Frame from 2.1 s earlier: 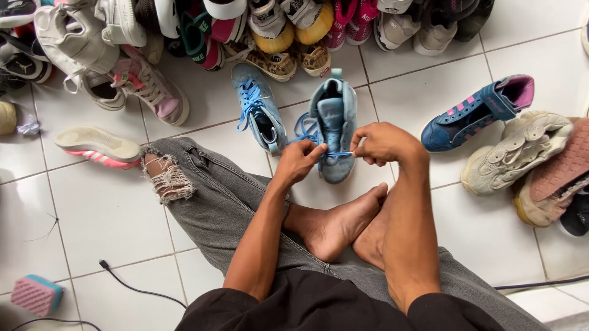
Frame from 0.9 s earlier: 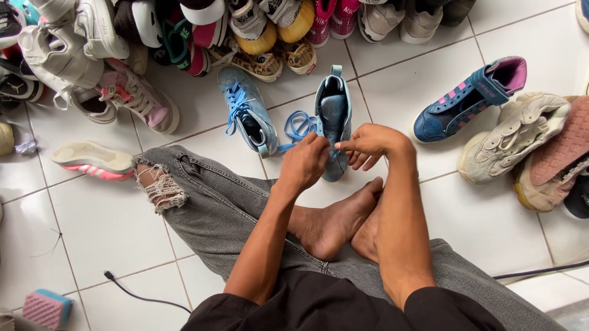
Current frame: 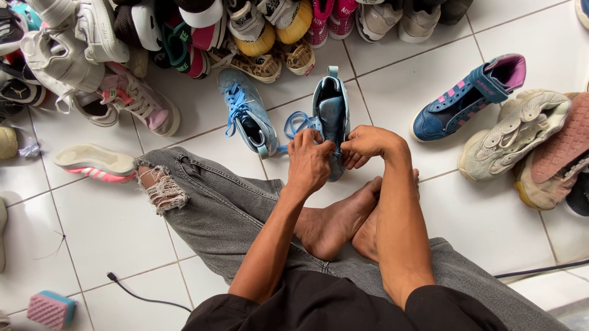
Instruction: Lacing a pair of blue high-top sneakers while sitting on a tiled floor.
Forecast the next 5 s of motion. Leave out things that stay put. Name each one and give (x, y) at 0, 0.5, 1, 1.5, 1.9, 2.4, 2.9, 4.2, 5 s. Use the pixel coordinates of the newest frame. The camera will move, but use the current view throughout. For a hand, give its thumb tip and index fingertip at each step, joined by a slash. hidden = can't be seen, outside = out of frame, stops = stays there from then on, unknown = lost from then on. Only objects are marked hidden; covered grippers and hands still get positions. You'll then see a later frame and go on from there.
light blue high-top sneaker: (331, 120) (332, 120) (331, 121) (318, 123) (321, 120) (314, 119) (316, 118) (316, 126) (316, 126)
blue shoelace: (298, 127) (300, 127) (306, 130) (330, 151) (338, 151) (331, 151) (368, 158) (327, 149) (303, 145)
left hand: (327, 151)/(330, 155) (332, 155)/(335, 156) (332, 161)/(334, 145) (329, 156)/(323, 134) (343, 167)/(327, 131) (339, 164)/(309, 119) (333, 166)/(317, 119) (315, 152)/(313, 123) (302, 169)/(293, 170)
right hand: (332, 150)/(342, 161) (337, 156)/(345, 160) (357, 151)/(370, 151) (378, 126)/(382, 138) (346, 146)/(364, 153) (334, 151)/(348, 157) (427, 162)/(425, 163) (348, 138)/(354, 144) (361, 120)/(343, 112)

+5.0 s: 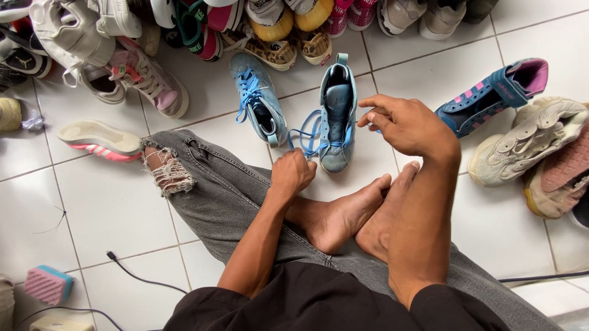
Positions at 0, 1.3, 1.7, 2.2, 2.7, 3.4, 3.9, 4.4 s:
blue shoelace: (311, 138) (339, 143) (337, 146) (337, 148) (328, 143) (325, 143) (324, 128) (322, 130)
left hand: (308, 162)/(299, 163) (345, 125)/(341, 100) (343, 126)/(334, 96) (348, 126)/(334, 93) (331, 117)/(328, 96) (324, 112)/(321, 97) (283, 106)/(280, 98) (281, 104)/(277, 97)
right hand: (375, 117)/(357, 107) (351, 111)/(342, 79) (349, 115)/(338, 88) (352, 112)/(330, 86) (336, 130)/(330, 127) (332, 127)/(330, 136) (355, 131)/(362, 155) (345, 139)/(358, 153)

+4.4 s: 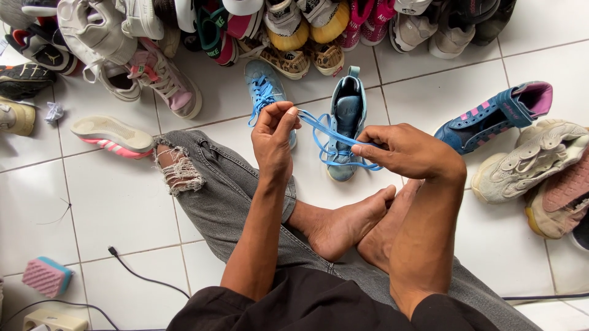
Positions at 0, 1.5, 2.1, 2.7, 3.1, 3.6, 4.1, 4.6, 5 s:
blue shoelace: (331, 137) (326, 133) (337, 153) (327, 132) (320, 146) (319, 151) (318, 138) (331, 139) (324, 137)
left hand: (294, 110)/(290, 103) (295, 123)/(300, 117) (336, 141)/(341, 139) (307, 121)/(303, 109) (357, 192)/(363, 182) (352, 189)/(362, 172) (351, 176)/(347, 174) (314, 145)/(319, 147) (317, 152)/(316, 170)
right hand: (354, 146)/(366, 161) (356, 135)/(362, 156) (344, 137)/(347, 156) (342, 136)/(342, 147) (342, 137)/(341, 149) (352, 140)/(358, 156) (345, 121)/(340, 137) (368, 127)/(366, 139) (354, 155)/(358, 159)

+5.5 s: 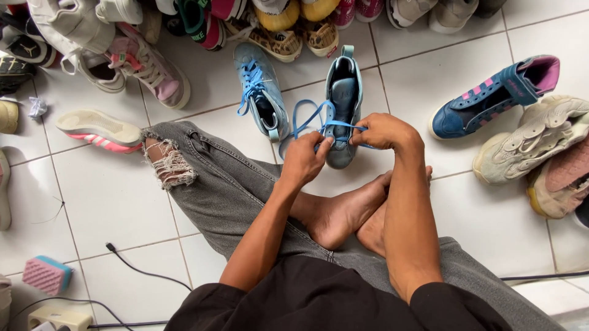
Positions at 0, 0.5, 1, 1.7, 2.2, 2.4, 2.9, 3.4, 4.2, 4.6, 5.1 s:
blue shoelace: (318, 124) (322, 122) (323, 121) (323, 122) (323, 123) (322, 126) (311, 130) (311, 132) (326, 129) (312, 122) (338, 130)
left hand: (331, 140)/(324, 145) (328, 142)/(327, 151) (327, 144)/(326, 140) (325, 141)/(325, 139) (326, 142)/(326, 139) (323, 139)/(324, 141) (306, 142)/(304, 138) (350, 154)/(352, 142) (301, 112)/(310, 102) (334, 126)/(341, 117) (294, 110)/(305, 104)
right hand: (352, 142)/(357, 144) (350, 144)/(360, 146) (348, 144)/(357, 146) (347, 144)/(356, 145) (348, 147)/(358, 148) (348, 147)/(357, 149) (352, 147)/(359, 149) (345, 115)/(345, 129) (368, 141)/(366, 144) (342, 138)/(334, 124) (398, 147)/(397, 150)

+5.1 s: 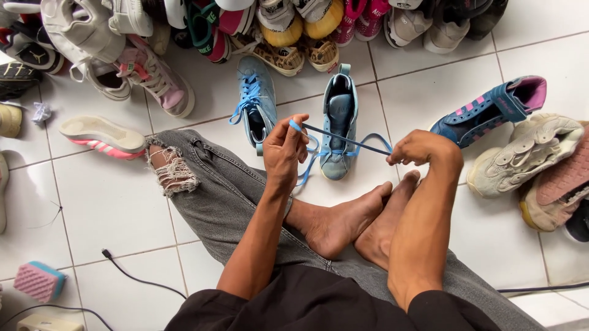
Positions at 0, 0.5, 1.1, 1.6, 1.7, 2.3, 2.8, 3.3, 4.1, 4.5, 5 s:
blue shoelace: (336, 140) (317, 145) (333, 157) (328, 156) stops
left hand: (295, 120)/(305, 114) (341, 140)/(346, 149) (317, 141)/(321, 138) (319, 146)/(322, 140) (320, 146)/(323, 140) (321, 149)/(323, 140) (322, 151)/(324, 142) (323, 150)/(325, 143) (324, 152)/(325, 144) (326, 152)/(324, 143) (320, 147)/(320, 144)
right hand: (393, 158)/(392, 161) (340, 138)/(332, 124) (348, 148)/(344, 148) (340, 146)/(339, 150) (337, 147)/(337, 150) (336, 145)/(333, 147) (338, 147)/(334, 147) (335, 151)/(335, 150) (337, 145)/(336, 148) (335, 148)/(328, 146) (330, 146)/(331, 150)

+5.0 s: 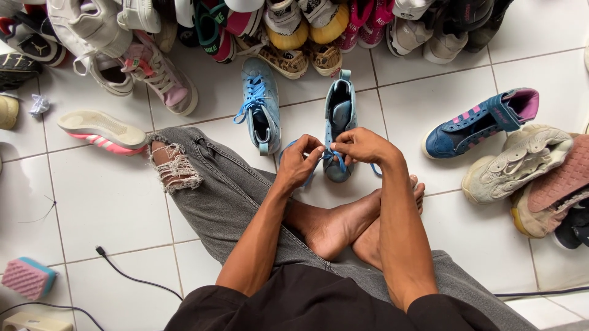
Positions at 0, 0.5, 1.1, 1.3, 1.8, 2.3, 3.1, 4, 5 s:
blue shoelace: (329, 155) (313, 156) (324, 154) (319, 155) (310, 158) (318, 162) (320, 153) (312, 158) (314, 159)
left hand: (322, 148)/(321, 146) (294, 133)/(295, 134) (325, 151)/(323, 148) (318, 148)/(321, 150) (296, 135)/(300, 139) (326, 149)/(324, 150) (333, 154)/(324, 148) (301, 130)/(304, 134) (316, 140)/(313, 140)
right hand: (332, 148)/(332, 152) (332, 146)/(332, 150) (335, 146)/(331, 150) (334, 145)/(331, 150) (336, 146)/(332, 149) (335, 146)/(332, 151) (337, 144)/(333, 149) (340, 142)/(338, 147) (341, 145)/(351, 150)

